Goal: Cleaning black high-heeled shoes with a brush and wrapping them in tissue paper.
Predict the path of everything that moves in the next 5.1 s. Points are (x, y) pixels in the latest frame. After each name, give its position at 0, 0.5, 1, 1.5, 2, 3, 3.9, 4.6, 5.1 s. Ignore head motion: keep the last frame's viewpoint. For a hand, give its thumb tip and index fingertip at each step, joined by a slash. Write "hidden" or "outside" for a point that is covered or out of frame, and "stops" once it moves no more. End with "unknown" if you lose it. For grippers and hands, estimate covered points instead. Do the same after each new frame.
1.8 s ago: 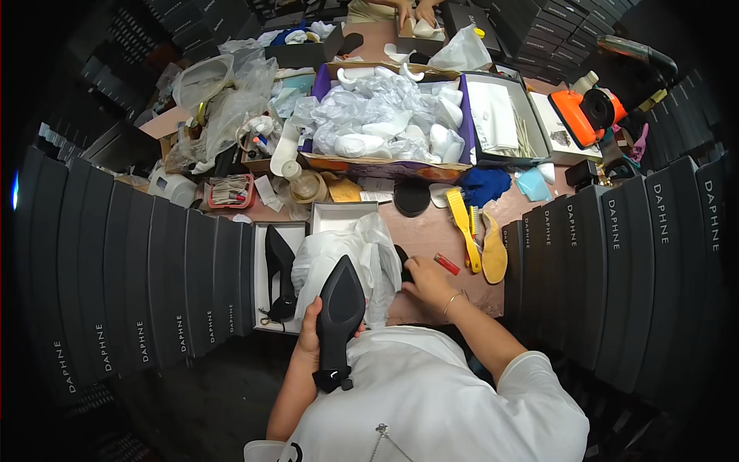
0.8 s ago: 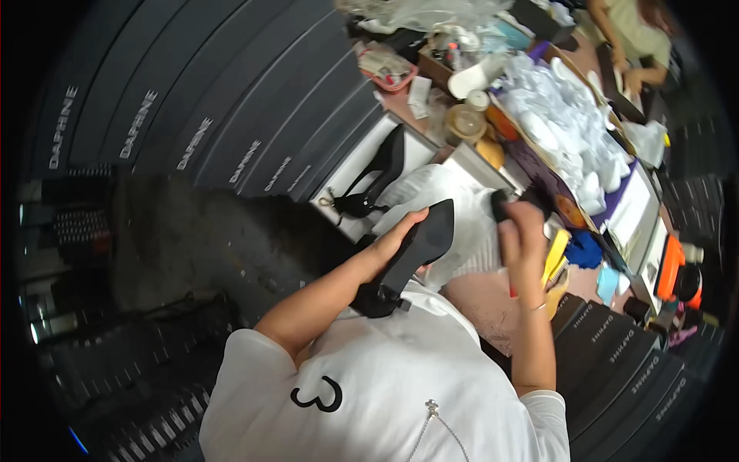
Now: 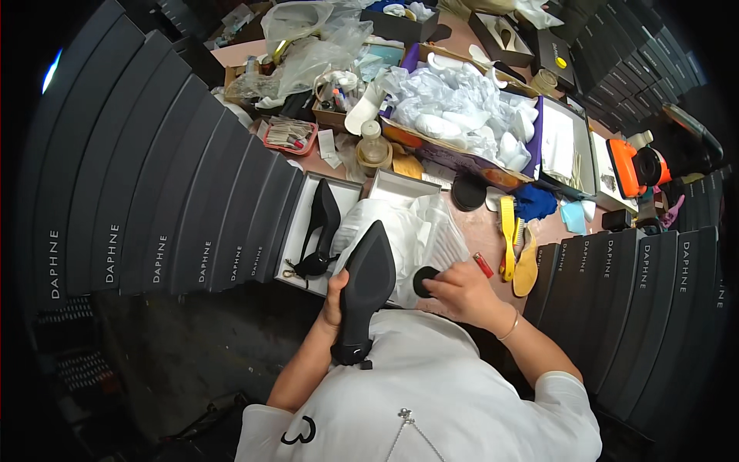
black high-heeled shoe: (365, 289) (363, 303) (338, 293) (333, 282) (334, 259) (404, 223) stops
black high-heeled shoe: (321, 229) (321, 229) (321, 229) (321, 229) (321, 229) (318, 227) (372, 290) (375, 291) (385, 292)
black oval sponge: (427, 282) (379, 238) (351, 312) (354, 325) (392, 300) (469, 226) (427, 226) (457, 241) (454, 237)
left hand: (343, 268)/(379, 259) (341, 268)/(382, 264) (314, 254)/(360, 258) (305, 248)/(352, 254) (305, 220)/(350, 222) (316, 239)/(298, 220) (367, 333)/(375, 321) (373, 336)/(379, 320) (382, 333)/(390, 322)
right hand: (427, 296)/(416, 278) (381, 261)/(374, 239) (375, 322)/(358, 308) (370, 343)/(347, 337) (407, 313)/(392, 302) (469, 228)/(475, 212) (426, 243)/(425, 225) (449, 250)/(456, 237) (506, 242)/(515, 225)

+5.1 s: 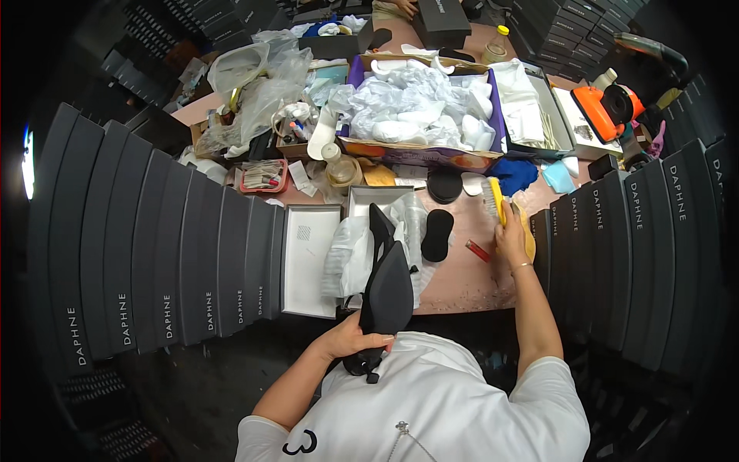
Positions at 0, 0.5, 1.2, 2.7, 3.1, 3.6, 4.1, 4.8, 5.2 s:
black high-heeled shoe: (385, 303) (394, 294) (389, 320) (372, 306) (355, 302) (319, 268) (297, 266) (312, 243) (295, 235)
large yellow brush: (499, 206) (404, 311) (396, 293) (406, 265) (393, 235) (363, 291) (412, 303) (513, 216) (516, 225)
left hand: (389, 342)/(395, 330) (394, 343)/(394, 337) (398, 349)/(396, 345) (386, 340)/(388, 329) (322, 308)/(376, 310) (287, 253)/(332, 253) (260, 250)/(306, 246) (283, 233)/(322, 221) (273, 245)/(319, 217)
right hand: (497, 223)/(501, 203) (448, 286)/(441, 263) (414, 315)/(403, 285) (440, 269)/(427, 243) (417, 260)/(406, 226) (393, 313)/(380, 284) (430, 316)/(419, 294) (484, 223)/(500, 202) (453, 235)/(454, 214)

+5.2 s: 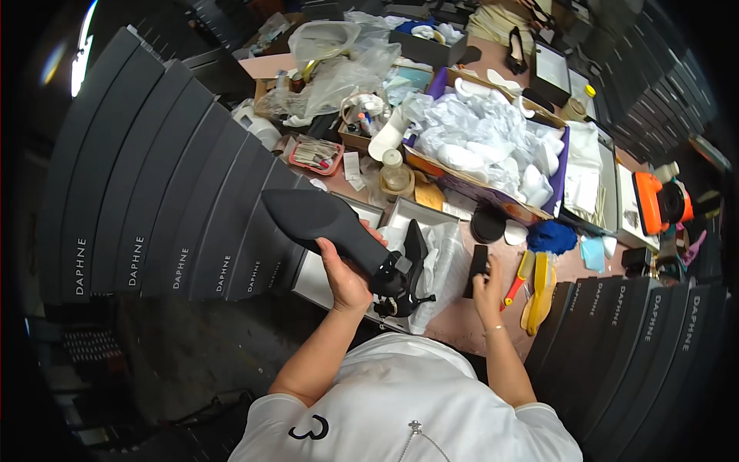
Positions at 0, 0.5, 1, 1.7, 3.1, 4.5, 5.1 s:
black high-heeled shoe: (336, 238) (343, 231) (377, 257) (403, 317) (396, 322) (365, 324) (334, 328)
black oval sponge: (477, 269) (458, 244) (398, 322) (484, 283) (484, 268) stops
thin whitish wiping cloth: hidden hidden hidden hidden hidden (365, 179) (364, 242)
left hand: (311, 238)/(364, 224) (319, 224)/(361, 221) (337, 255)/(400, 266) (365, 315)/(410, 338) (378, 284)/(410, 288) (368, 281)/(396, 280) (324, 283)/(355, 273)
right hand: (478, 276)/(487, 256) (463, 268)/(462, 246) (404, 328)/(393, 317) (484, 291)/(492, 277) (433, 281)/(417, 264) (355, 189)/(357, 178) (384, 270)/(378, 256)

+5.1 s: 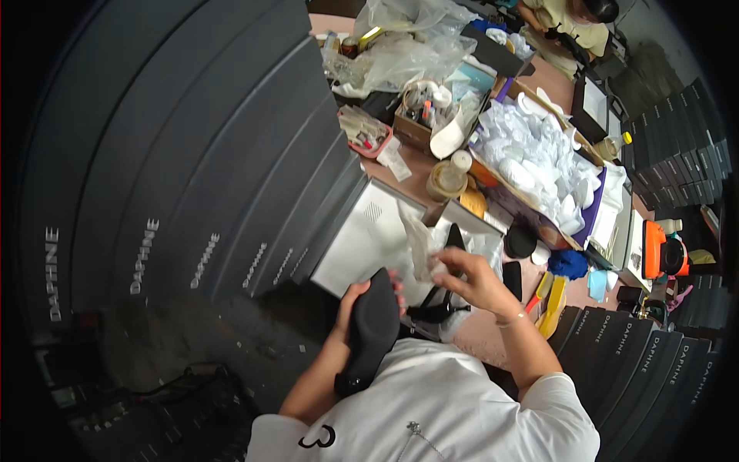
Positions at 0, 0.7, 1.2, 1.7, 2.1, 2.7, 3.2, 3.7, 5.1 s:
black high-heeled shoe: (369, 331) (396, 335) (393, 330) (392, 332) (394, 331) (407, 343) (413, 352) stops
thin whitish wiping cloth: (420, 245) (427, 276) (465, 192) (468, 207) (486, 174) (445, 327) (453, 337) (450, 336) (460, 305)
left hand: (365, 282)/(396, 274) (401, 283)/(427, 292) (397, 276)/(421, 276) (392, 280)/(417, 272) (396, 280)/(423, 276) (422, 291)/(444, 285) (434, 302)/(457, 300) (428, 303)/(450, 301) (429, 300)/(452, 293)
right hand: (439, 279)/(434, 263) (434, 278)/(434, 262) (461, 163)/(458, 155) (487, 176)/(498, 166) (478, 180)/(492, 165) (449, 333)/(444, 326) (447, 338)/(443, 325) (437, 334)/(436, 321) (453, 317)/(454, 310)

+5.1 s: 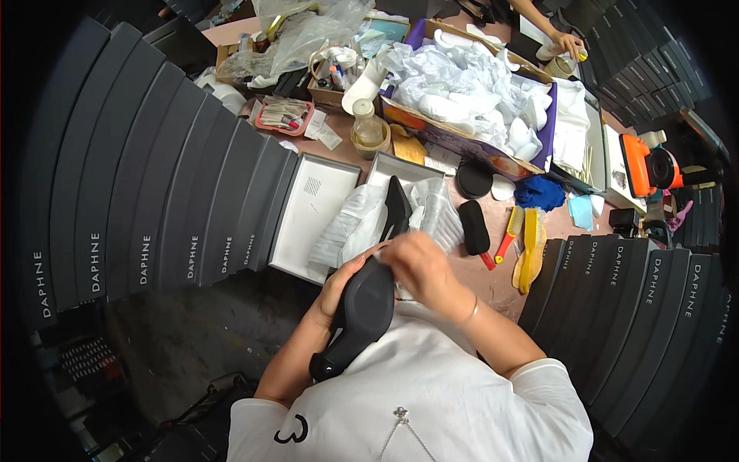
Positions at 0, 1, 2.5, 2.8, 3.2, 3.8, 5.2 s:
black high-heeled shoe: (360, 315) (343, 300) (340, 227) (353, 235) (363, 244) (378, 243) (376, 251)
thin whitish wiping cloth: (382, 254) (441, 172) stops
left hand: (360, 256)/(392, 246) (320, 273)/(366, 270) (342, 226)/(343, 207) (354, 232)/(360, 222) (353, 222)/(369, 224) (365, 288)/(361, 274) (369, 314)/(371, 315)
right hand: (388, 270)/(385, 262) (480, 172)/(480, 167) (397, 339)/(376, 322) (411, 322)/(406, 306) (395, 321)/(393, 280) (374, 289)/(384, 273) (385, 316)/(389, 310)

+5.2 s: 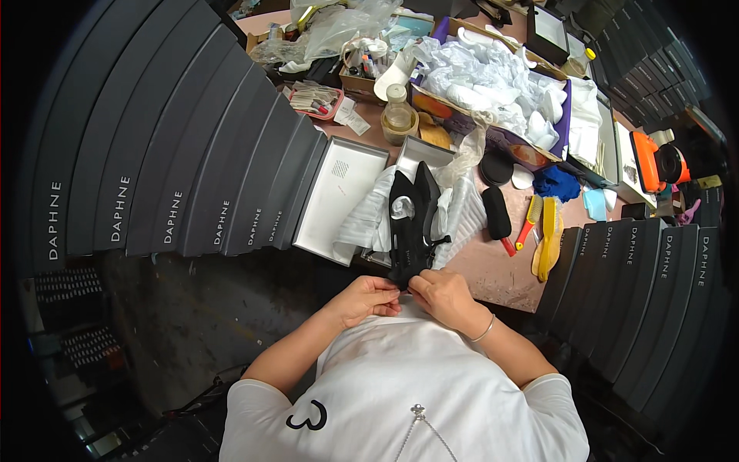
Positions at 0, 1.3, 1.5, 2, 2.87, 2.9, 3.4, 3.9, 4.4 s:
black high-heeled shoe: (405, 229) (388, 206) (367, 221) (326, 264) (369, 231) (372, 231) (319, 281) (326, 274) (308, 274)
small yellow brush with red grip: (529, 221) (529, 221) (529, 221) (529, 221) (542, 214) (543, 210) (377, 297) (422, 287) (391, 296)
left hand: (396, 292)/(398, 294) (367, 231)/(398, 237) (366, 236)/(416, 250) (382, 250)/(411, 262) (382, 222)/(393, 225) (381, 220)/(393, 223) (340, 257)/(360, 259) (308, 259)/(320, 252) (292, 249)/(309, 241)
right hand: (413, 292)/(417, 287) (399, 293)/(403, 272) (409, 300)/(416, 290) (406, 316)/(410, 311) (532, 221)/(547, 207) (535, 221)/(548, 207) (391, 292)/(377, 263) (432, 303)/(430, 272) (407, 316)/(389, 293)

